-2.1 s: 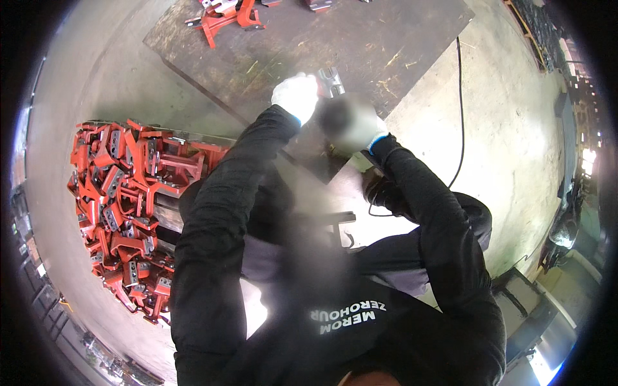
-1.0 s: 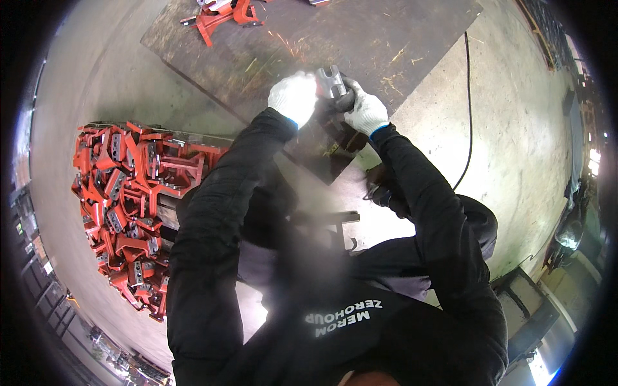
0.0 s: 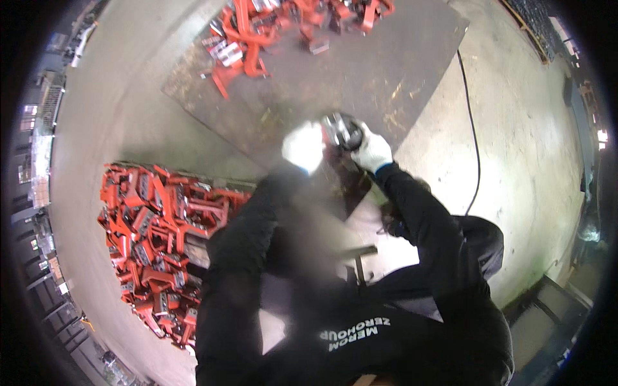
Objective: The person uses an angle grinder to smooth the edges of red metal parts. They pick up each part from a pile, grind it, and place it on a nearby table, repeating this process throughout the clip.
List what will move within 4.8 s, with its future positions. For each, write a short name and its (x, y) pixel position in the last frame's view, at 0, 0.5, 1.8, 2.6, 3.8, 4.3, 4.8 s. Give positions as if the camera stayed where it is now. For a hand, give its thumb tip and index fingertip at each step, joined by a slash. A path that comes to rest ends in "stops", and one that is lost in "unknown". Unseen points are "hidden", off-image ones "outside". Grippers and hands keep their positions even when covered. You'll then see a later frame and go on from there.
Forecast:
black angle grinder: (351, 147) (410, 155) (458, 114) (452, 120) (408, 161) (408, 172) (406, 182)
red metal bracket: (329, 138) (324, 127) (206, 343) hidden hidden hidden hidden
red metal bracket: hidden hidden hidden (185, 326) (243, 113) (309, 125) (304, 117)
left hand: (324, 145)/(316, 128) (320, 122)/(316, 122) (191, 329)/(194, 330) (192, 325)/(187, 330) (236, 140)/(211, 118) (296, 139)/(294, 119) (291, 130)/(286, 111)
right hand: (349, 151)/(358, 123) (402, 124)/(404, 120) (460, 80)/(448, 69) (446, 76)/(440, 67) (394, 130)/(407, 101) (400, 138)/(400, 113) (395, 149)/(386, 140)

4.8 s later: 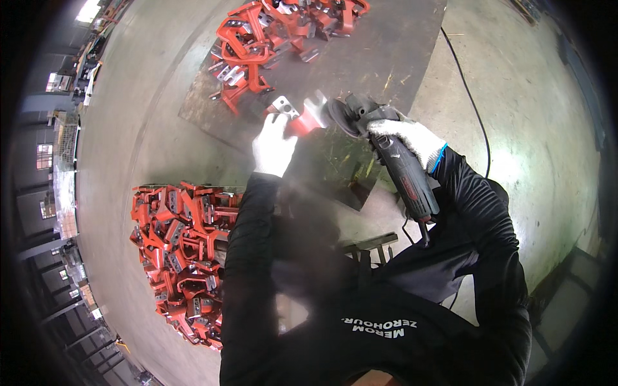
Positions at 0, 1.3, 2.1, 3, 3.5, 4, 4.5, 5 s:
black angle grinder: (394, 156) (388, 163) (390, 165) (392, 158) (399, 164) (393, 151) (392, 150) (369, 113)
red metal bracket: (300, 120) (303, 118) (306, 123) (304, 117) (299, 109) (318, 140) (325, 141) (339, 133)
left hand: (292, 133)/(284, 118) (300, 131)/(289, 111) (305, 134)/(294, 115) (295, 130)/(288, 112) (294, 123)/(281, 105) (311, 132)/(311, 134) (309, 129)/(318, 132) (321, 134)/(332, 126)
right hand: (375, 128)/(369, 124) (359, 144)/(367, 107) (359, 143)/(367, 102) (368, 132)/(370, 109) (376, 137)/(374, 124) (369, 120)/(384, 90) (370, 121)/(381, 98) (367, 132)/(372, 90)

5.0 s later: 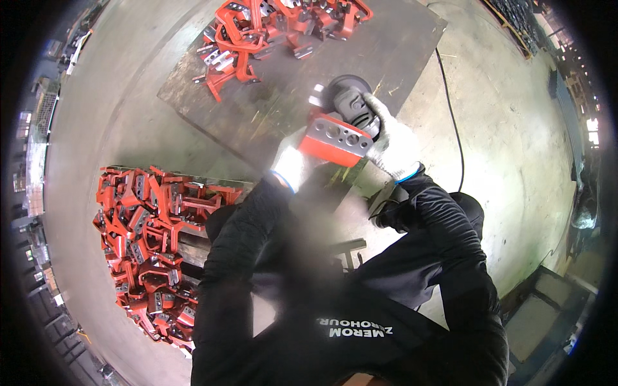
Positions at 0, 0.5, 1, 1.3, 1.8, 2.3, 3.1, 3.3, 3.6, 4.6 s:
black angle grinder: (362, 118) (355, 115) (365, 119) (370, 123) (359, 114) (373, 122) (360, 142) (369, 134) (371, 162) (354, 128)
red metal bracket: (327, 133) (338, 139) (322, 129) (322, 127) (327, 129) (312, 123) (284, 124) (285, 125) (290, 124) (300, 121)
left hand: (309, 132)/(321, 126) (315, 129)/(329, 126) (306, 132)/(316, 126) (302, 129)/(313, 122) (302, 129)/(315, 123) (286, 120)/(300, 114) (275, 113)/(276, 115) (274, 112)/(275, 114) (275, 113)/(283, 113) (287, 114)/(296, 112)
right hand: (357, 137)/(370, 96) (357, 139)/(362, 98) (357, 141)/(368, 99) (360, 139)/(373, 97) (360, 137)/(364, 101) (363, 134)/(378, 94) (346, 158)/(358, 108) (351, 146)/(369, 102) (350, 147)/(363, 107) (332, 141)/(355, 95)

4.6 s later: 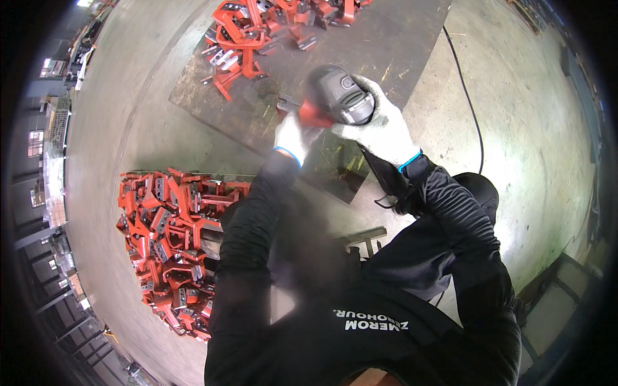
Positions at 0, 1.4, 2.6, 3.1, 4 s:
black angle grinder: (359, 116) (380, 116) (340, 132) (374, 164) (360, 139)
red metal bracket: (308, 113) (292, 107) (312, 129) (313, 122) (321, 113)
left hand: (294, 106)/(303, 104) (277, 105)/(290, 104) (307, 133)/(297, 118) (309, 132)/(299, 114) (316, 124)/(309, 113)
right hand: (337, 131)/(357, 82) (362, 133)/(377, 86) (322, 117)/(322, 96) (348, 142)/(348, 133) (357, 142)/(366, 115)

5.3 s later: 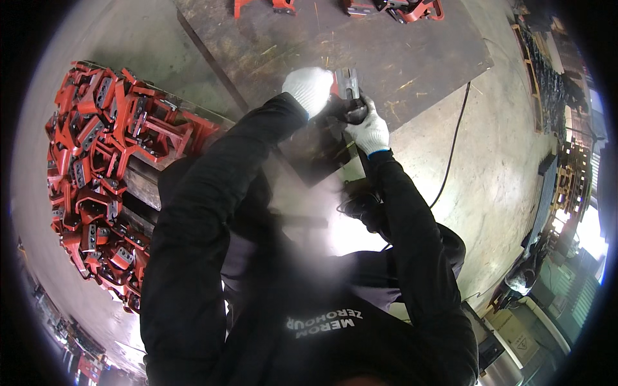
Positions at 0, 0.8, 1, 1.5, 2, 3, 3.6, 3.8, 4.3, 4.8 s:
black angle grinder: (354, 120) (346, 111) (352, 111) (350, 102) (401, 153) (457, 162) (435, 147) (425, 146) (412, 148) (412, 165)
red metal bracket: (339, 85) (337, 88) (337, 85) (336, 86) (328, 90) (194, 149) hidden hidden hidden hidden
red metal bracket: hidden hidden hidden hidden hidden hidden hidden (101, 184) (88, 193) (317, 66)
left hand: (326, 96)/(321, 83) (325, 96)/(321, 81) (324, 96)/(320, 82) (323, 96)/(319, 81) (318, 97)/(315, 76) (191, 96)/(180, 90) (107, 198)/(106, 190) (106, 188)/(105, 187) (80, 179)/(74, 172) (302, 83)/(295, 49)
right hand: (343, 126)/(363, 98) (343, 105)/(359, 79) (344, 92)/(358, 72) (343, 109)/(357, 80) (405, 118)/(411, 115) (487, 134)/(476, 126) (452, 107)/(448, 92) (446, 110)/(446, 105) (431, 115)/(427, 109) (425, 132)/(439, 111)

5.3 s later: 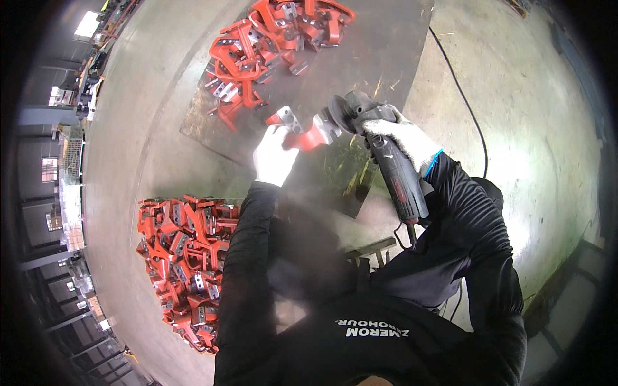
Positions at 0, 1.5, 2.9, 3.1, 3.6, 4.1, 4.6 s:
black angle grinder: (390, 159) (377, 168) (377, 165) (377, 166) (377, 165) (385, 165) (384, 160)
red metal bracket: (304, 135) (289, 125) (298, 131) (297, 134) (300, 133) (297, 128) (300, 136)
left hand: (294, 146)/(288, 130) (291, 136)/(276, 124) (296, 141)/(283, 127) (292, 143)/(285, 128) (293, 144)/(287, 128) (290, 142)/(282, 126) (295, 139)/(286, 131)
right hand: (369, 128)/(369, 117) (349, 151)/(359, 113) (346, 143)/(357, 108) (346, 144)/(359, 108) (346, 145)/(359, 108) (364, 136)/(363, 119) (359, 127)/(372, 101)

